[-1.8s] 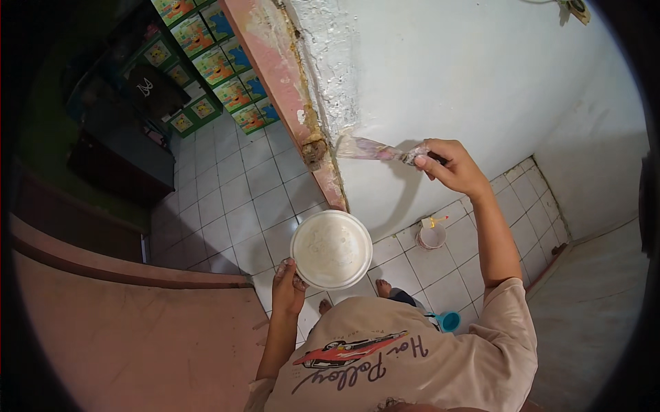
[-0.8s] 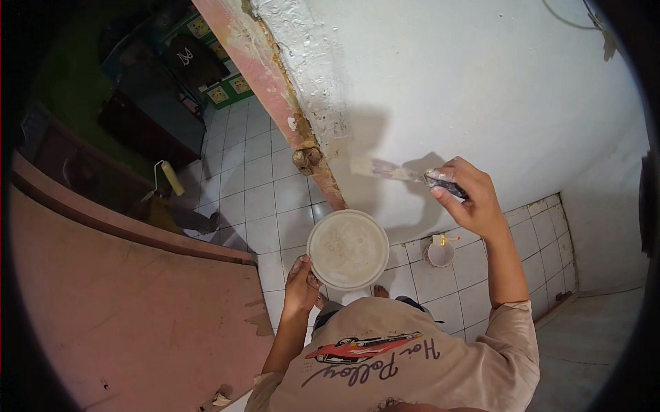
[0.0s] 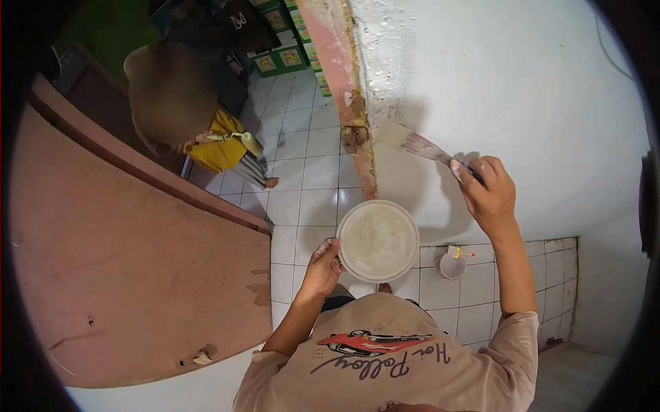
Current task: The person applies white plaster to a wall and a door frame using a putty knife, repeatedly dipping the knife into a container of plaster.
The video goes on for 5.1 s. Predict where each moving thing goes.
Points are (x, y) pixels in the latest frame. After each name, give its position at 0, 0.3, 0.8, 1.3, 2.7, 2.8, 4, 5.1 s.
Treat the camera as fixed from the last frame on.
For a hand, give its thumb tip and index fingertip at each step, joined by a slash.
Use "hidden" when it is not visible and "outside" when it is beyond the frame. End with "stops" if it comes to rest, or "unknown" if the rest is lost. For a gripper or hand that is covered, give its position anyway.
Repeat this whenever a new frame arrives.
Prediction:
round white lid with plaster: (377, 241) (376, 244) (367, 251) (359, 253) (352, 264) (351, 264) (361, 258) (363, 261)
putty knife with black handle: (436, 153) (438, 191) (418, 249) (414, 260) (397, 257) (396, 257) (424, 202) (458, 117)
left hand: (334, 241)/(339, 241) (332, 247)/(338, 247) (326, 258)/(334, 256) (320, 269)/(327, 267) (321, 288)/(327, 283) (321, 288)/(326, 283) (326, 278)/(331, 275) (328, 278)/(334, 276)
right hand: (463, 174)/(454, 163) (458, 214)/(459, 200) (440, 264)/(437, 265) (442, 263)/(436, 261) (419, 261)/(420, 259) (420, 259)/(421, 257) (451, 223)/(448, 212) (490, 137)/(487, 120)

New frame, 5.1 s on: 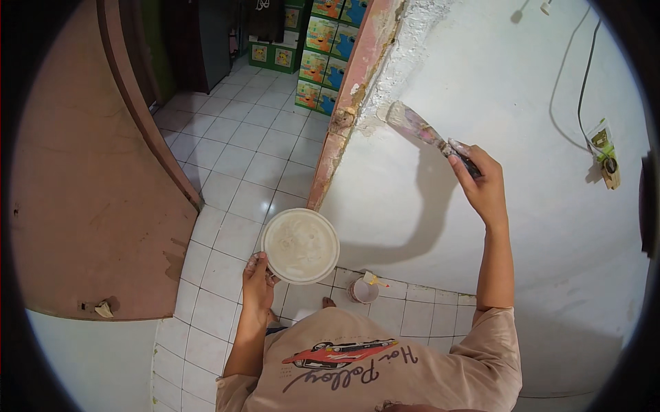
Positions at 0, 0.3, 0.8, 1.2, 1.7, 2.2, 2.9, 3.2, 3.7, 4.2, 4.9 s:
putty knife with black handle: (432, 137) (426, 132) (431, 140) (411, 132) (417, 132) (422, 141) (417, 142) (413, 140) (399, 159) (401, 167) (353, 260)
right hand: (453, 157)/(453, 146) (445, 150)/(446, 139) (452, 160)/(453, 148) (431, 152)/(432, 140) (436, 152)/(438, 141) (440, 161)/(442, 149) (436, 164)/(439, 153) (428, 167)/(431, 156) (412, 180)/(416, 170) (411, 191)/(413, 182) (374, 269)/(374, 261)

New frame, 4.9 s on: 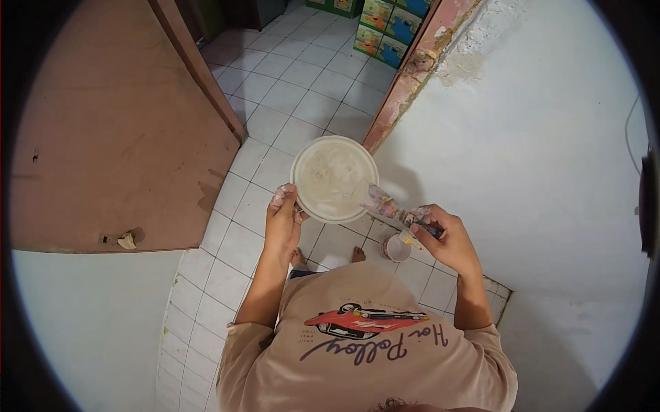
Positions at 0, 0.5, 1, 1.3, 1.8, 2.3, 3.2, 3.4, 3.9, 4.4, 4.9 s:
round white lid with plaster: (334, 179) (335, 176) (331, 170) (330, 169) (330, 168) (327, 167) (336, 173) (334, 174) (329, 176) stops
putty knife with black handle: (396, 211) (378, 208) (365, 207) (365, 207) (375, 199) (356, 210) (474, 137) (503, 117) (496, 85) (511, 87) (512, 84)
right hand: (416, 225)/(419, 217) (396, 222)/(399, 219) (383, 224)/(387, 222) (384, 224)/(387, 223) (390, 218)/(398, 221) (376, 230)/(382, 231) (485, 178)/(491, 167) (516, 154)/(510, 148) (521, 110)/(514, 131) (540, 110)/(530, 126) (538, 106)/(528, 119)

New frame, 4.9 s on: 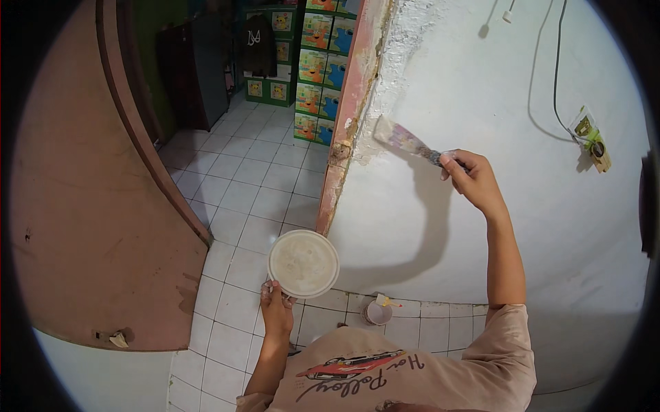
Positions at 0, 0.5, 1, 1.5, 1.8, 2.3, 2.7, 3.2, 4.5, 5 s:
putty knife with black handle: (419, 148) (404, 141) (407, 140) (402, 138) (400, 152) (408, 149) (416, 148) (397, 153) (373, 251) (350, 279)
right hand: (441, 156)/(438, 167) (430, 148)/(429, 163) (432, 151)/(431, 164) (428, 164)/(422, 146) (427, 175)/(416, 159) (430, 171)/(424, 155) (437, 173)/(431, 155) (420, 179)/(413, 160) (399, 266)/(398, 253) (371, 292)/(371, 281)

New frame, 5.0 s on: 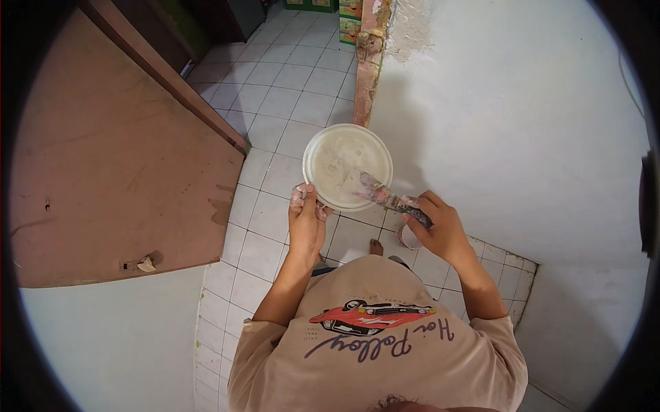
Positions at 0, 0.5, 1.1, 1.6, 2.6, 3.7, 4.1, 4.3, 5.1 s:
putty knife with black handle: (388, 198) (382, 196) (387, 196) (398, 189) (489, 49) outside outside hidden outside
right hand: (409, 217)/(412, 203) (401, 218)/(403, 206) (410, 212)/(412, 203) (424, 199)/(422, 212) (510, 85)/(517, 64) outside unknown

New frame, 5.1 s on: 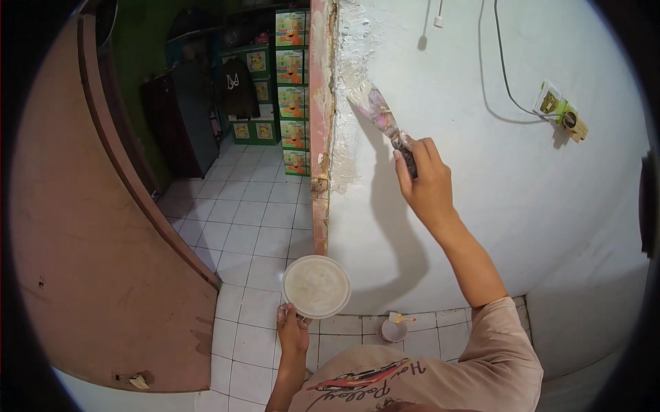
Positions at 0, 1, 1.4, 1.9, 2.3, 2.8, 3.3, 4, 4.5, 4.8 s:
putty knife with black handle: (388, 125) (378, 105) (373, 156) (372, 268) (362, 296) (345, 304) (339, 307) (342, 310) (362, 283) (421, 187)
right hand: (400, 151)/(405, 131) (379, 143)/(388, 127) (378, 184)/(384, 171) (393, 280)/(395, 272) (382, 305)/(382, 297) (364, 315)/(366, 309) (354, 320)/(359, 313) (355, 326)/(361, 322) (376, 303)/(374, 295) (425, 225)/(429, 206)

